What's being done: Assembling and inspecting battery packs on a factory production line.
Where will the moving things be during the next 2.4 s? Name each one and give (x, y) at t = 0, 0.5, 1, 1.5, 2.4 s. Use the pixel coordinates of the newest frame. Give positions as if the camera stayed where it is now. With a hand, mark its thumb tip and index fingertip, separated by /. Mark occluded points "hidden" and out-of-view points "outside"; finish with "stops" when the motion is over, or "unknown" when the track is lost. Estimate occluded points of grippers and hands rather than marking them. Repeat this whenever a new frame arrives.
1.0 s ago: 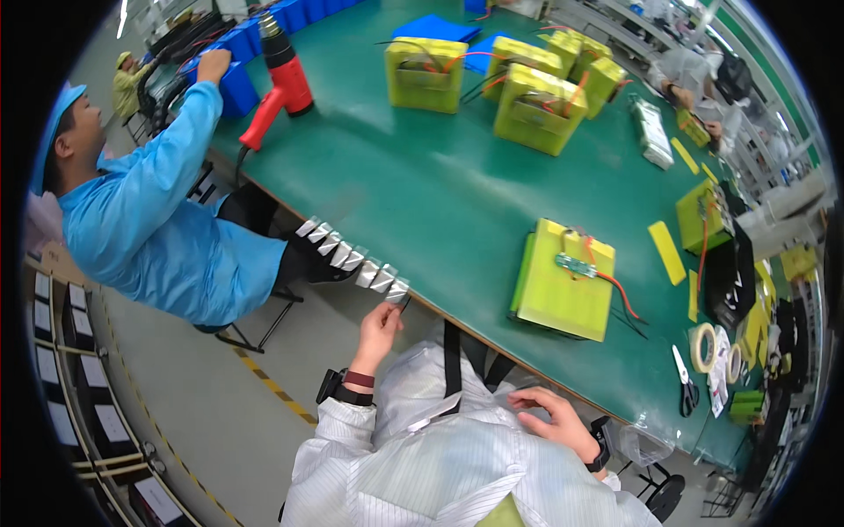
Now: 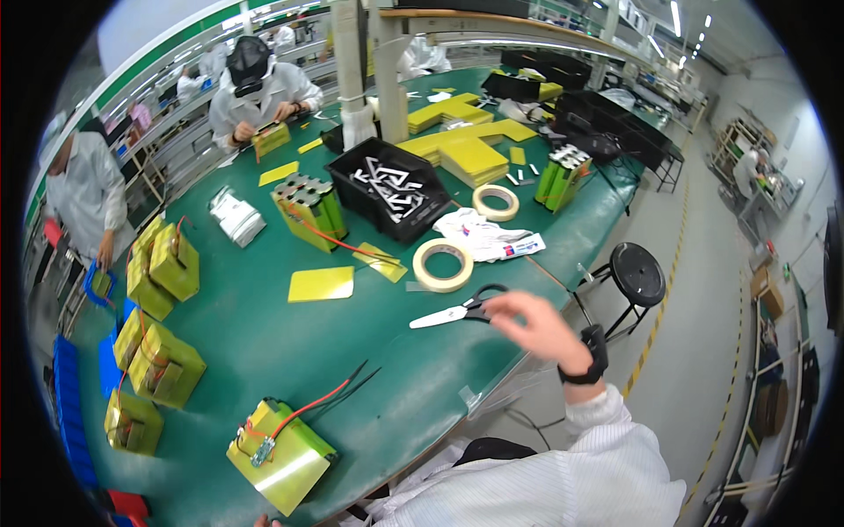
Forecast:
small glue tube: (468, 231) (468, 231) (468, 231) (475, 226) (487, 183)
crumpled white cloth: (460, 227) (460, 227) (460, 227) (460, 227) (470, 199)
left hand: (278, 521)/(266, 512) (273, 504)/(261, 496) (277, 505)/(266, 494) (283, 505)/(271, 495) (274, 505)/(265, 501)
right hand: (493, 333)/(486, 318) (487, 231)/(481, 221) (488, 231)/(485, 215) (491, 230)/(478, 215) (508, 207)/(509, 185)

